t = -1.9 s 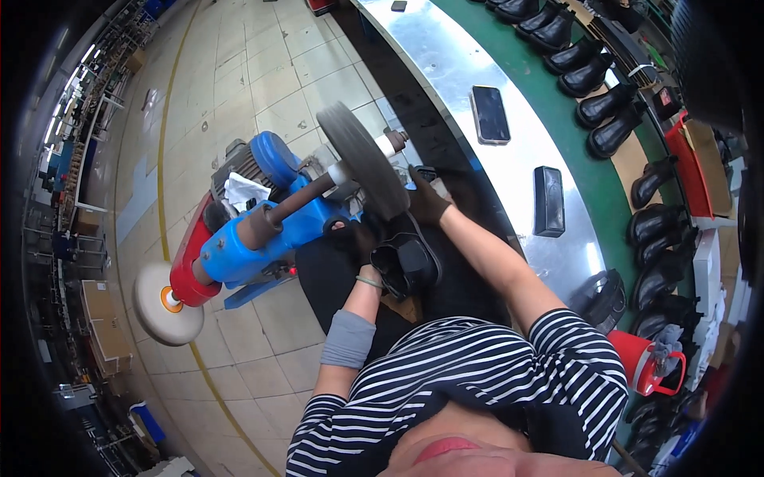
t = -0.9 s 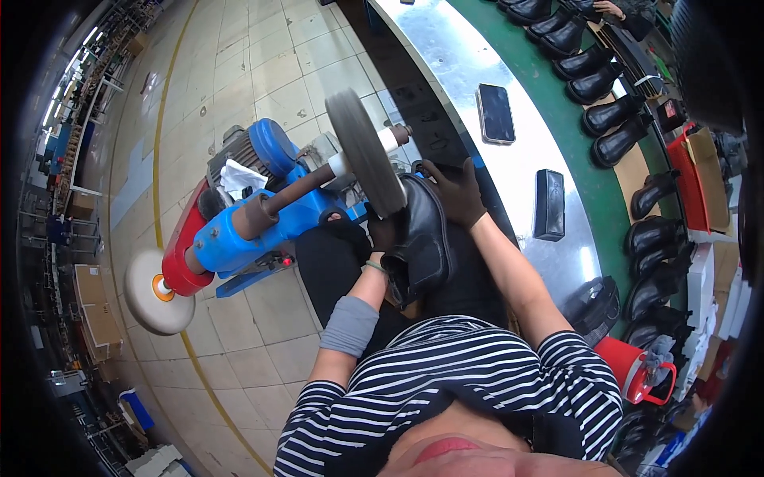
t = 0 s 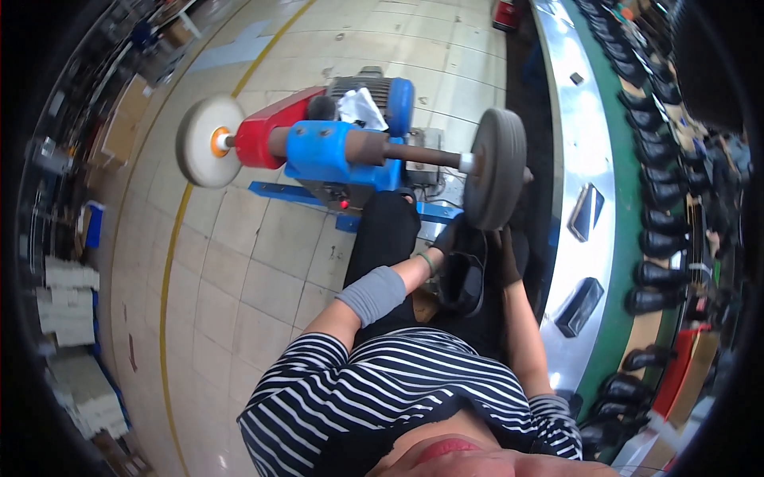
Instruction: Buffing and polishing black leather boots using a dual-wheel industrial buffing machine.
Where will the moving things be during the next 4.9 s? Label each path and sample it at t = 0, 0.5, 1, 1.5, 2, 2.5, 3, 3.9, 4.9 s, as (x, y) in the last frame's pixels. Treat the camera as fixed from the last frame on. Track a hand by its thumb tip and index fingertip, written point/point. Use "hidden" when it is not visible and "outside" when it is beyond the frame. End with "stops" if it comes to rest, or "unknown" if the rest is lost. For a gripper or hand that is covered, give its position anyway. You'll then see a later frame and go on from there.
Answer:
black leather ankle boot: (463, 268) (501, 270) (489, 281) (460, 261) (470, 266) (492, 266) (469, 241) (470, 261) (490, 267)
left hand: (460, 215)/(473, 217) (485, 207)/(504, 217) (483, 212)/(504, 226) (449, 210)/(469, 214) (457, 208)/(472, 212) (471, 243)/(486, 247) (468, 272)/(476, 240) (459, 226)/(466, 230) (473, 244)/(474, 221)
right hand: (498, 233)/(482, 219) (505, 280)/(504, 269) (492, 314)/(502, 297) (476, 290)/(479, 238) (468, 307)/(483, 258) (527, 285)/(532, 261) (473, 225)/(465, 215) (520, 229)/(502, 221) (513, 242)/(512, 219)

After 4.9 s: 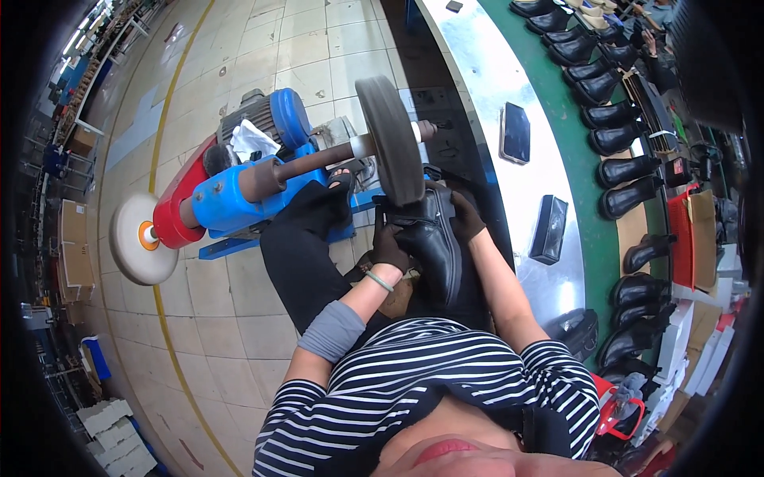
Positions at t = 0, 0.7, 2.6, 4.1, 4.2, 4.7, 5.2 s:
black leather ankle boot: (430, 242) (436, 219) (439, 223) (638, 237) stops
black leather ankle boot: (629, 197) (629, 197) (629, 197) (630, 196) (635, 204) (603, 181) (417, 226)
left hand: (402, 228)/(394, 203) (403, 206)/(412, 202) (426, 218)/(427, 203) (433, 217)/(436, 221) (427, 216)/(430, 219) (418, 208)/(427, 210) (399, 196)/(414, 194)
right hand: (440, 208)/(430, 185) (429, 228)/(445, 187) (452, 256)/(483, 224) (617, 206)/(626, 209) (615, 201)/(623, 205) (621, 225)/(627, 206) (424, 174)/(418, 165)

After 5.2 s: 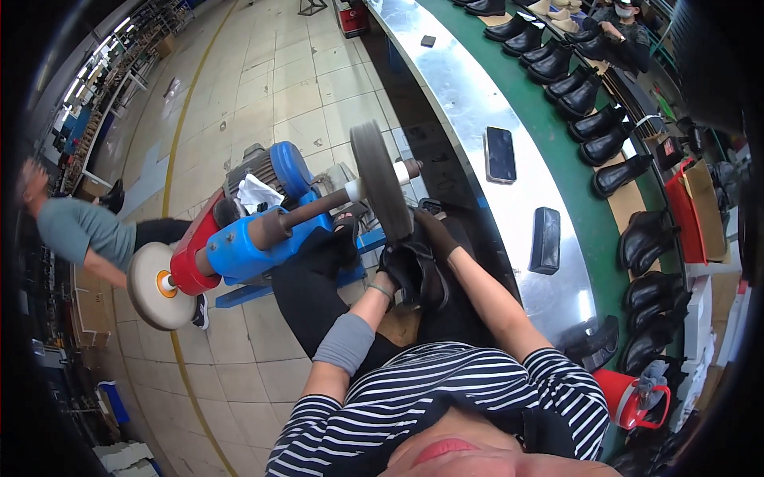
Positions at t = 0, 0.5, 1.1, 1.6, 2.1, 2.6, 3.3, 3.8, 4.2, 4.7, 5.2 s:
black leather ankle boot: (415, 265) (415, 268) (422, 272) (411, 275) (432, 248) (409, 271) (405, 286) (430, 268) (391, 252) (391, 261) (401, 270)
left hand: (395, 238)/(410, 234) (388, 240)/(395, 235) (398, 239)/(411, 235) (386, 243)/(399, 235) (399, 239)/(402, 228) (384, 249)/(397, 242) (381, 237)/(394, 234) (394, 276)/(386, 248) (399, 277)/(392, 249) (400, 264)/(399, 249) (380, 240)/(390, 237)
right hand: (416, 214)/(410, 206) (418, 221)/(402, 213) (425, 215)/(404, 221) (405, 223)/(387, 233) (432, 274)/(430, 253) (430, 316)/(419, 257) (436, 325)/(409, 281) (474, 270)/(474, 244) (419, 233)/(417, 223) (407, 241)/(395, 229) (413, 218)/(404, 222)

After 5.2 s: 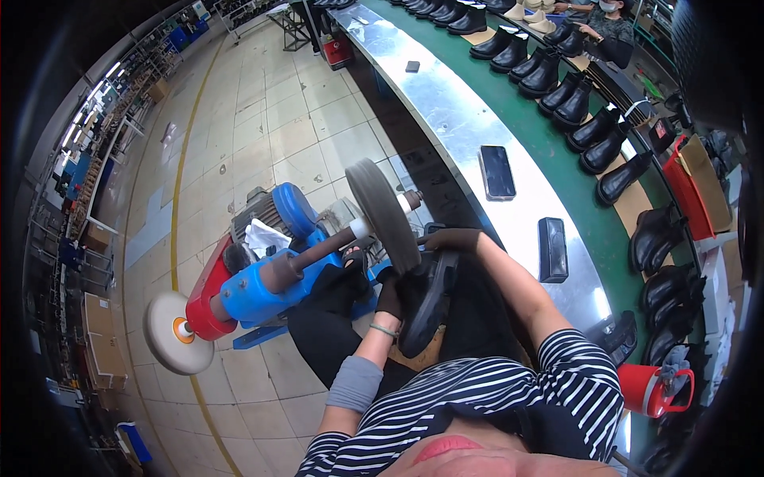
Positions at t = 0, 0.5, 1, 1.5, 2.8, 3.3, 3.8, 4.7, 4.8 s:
black leather ankle boot: (426, 298) (425, 285) (441, 292) (446, 291) (399, 273) (438, 280) (585, 213) (642, 223) (642, 223)
black polishing wax block: (552, 249) (552, 249) (552, 249) (552, 249) (552, 249) (552, 249) (552, 249) (569, 227) (588, 222)
left hand: (404, 270)/(413, 266) (388, 270)/(396, 261) (427, 307)/(425, 300) (424, 295)/(424, 289) (380, 255)/(390, 244) (392, 264)/(407, 256) (431, 266)/(453, 247) (424, 272)/(430, 271) (438, 274)/(446, 273)
right hand: (435, 246)/(426, 250) (427, 224)/(415, 233) (429, 238)/(413, 243) (452, 259)/(456, 227) (432, 269)/(419, 251) (469, 303)/(468, 263) (603, 232)/(589, 217) (557, 226)/(583, 215) (577, 216)/(605, 208)

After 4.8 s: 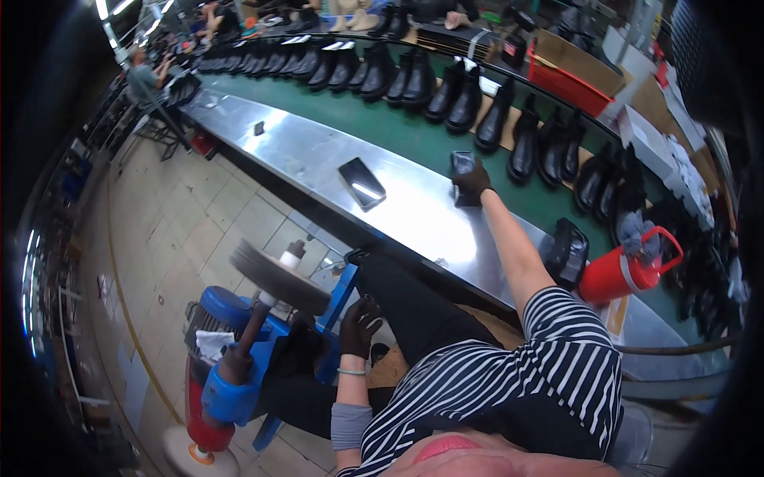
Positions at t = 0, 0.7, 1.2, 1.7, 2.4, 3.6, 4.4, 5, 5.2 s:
black leather ankle boot: (493, 119) (493, 119) (493, 119) (493, 119) (493, 119) (493, 119) (493, 119) (480, 112) (446, 115)
black polishing wax block: (464, 178) (343, 310) (338, 314) (338, 315) (335, 315) (339, 293) (423, 211) stops
left hand: (356, 306)/(365, 301) (343, 310)/(348, 300) (346, 313)/(340, 305) (346, 313)/(339, 304) (344, 312)/(338, 303) (351, 313)/(348, 300) (364, 307)/(366, 302) (349, 314)/(353, 311) (345, 309)/(349, 301)
right hand: (454, 179)/(478, 154) (346, 325)/(337, 299) (340, 322)/(332, 299) (339, 321)/(332, 298) (337, 323)/(332, 302) (343, 304)/(345, 277) (500, 142)/(488, 144) (486, 151)/(486, 140) (480, 154)/(477, 142)

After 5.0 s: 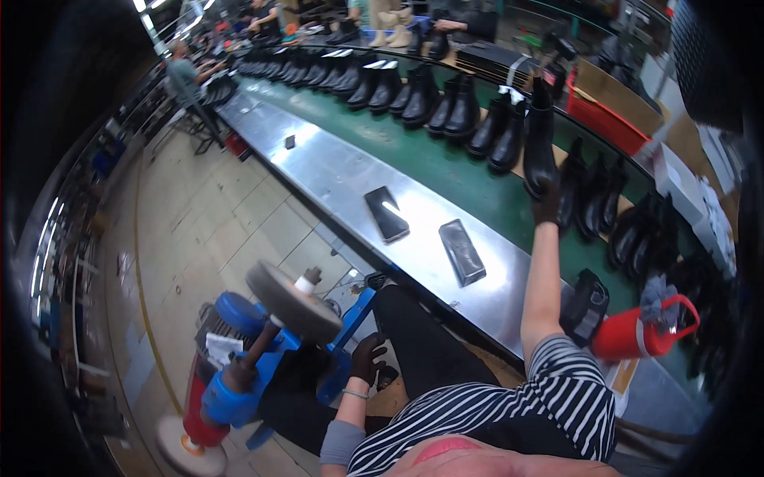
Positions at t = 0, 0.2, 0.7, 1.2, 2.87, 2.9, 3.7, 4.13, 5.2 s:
black leather ankle boot: (540, 145) (502, 154) (375, 356) (382, 353) (373, 333) (369, 335) (345, 372) (363, 346) (341, 346)
left hand: (374, 338)/(379, 334) (370, 333)/(376, 324) (351, 329)/(354, 318) (351, 333)/(362, 321) (342, 325)/(351, 317) (337, 326)/(347, 317) (324, 342)/(338, 325) (333, 336)/(343, 324) (372, 351)/(363, 331)
right hand: (540, 186)/(543, 175) (534, 196)/(533, 183) (352, 302)/(348, 306) (348, 300)/(341, 316) (388, 348)/(381, 339) (384, 339)/(375, 336) (390, 376)/(342, 347) (399, 360)/(364, 327) (354, 312)/(345, 306)

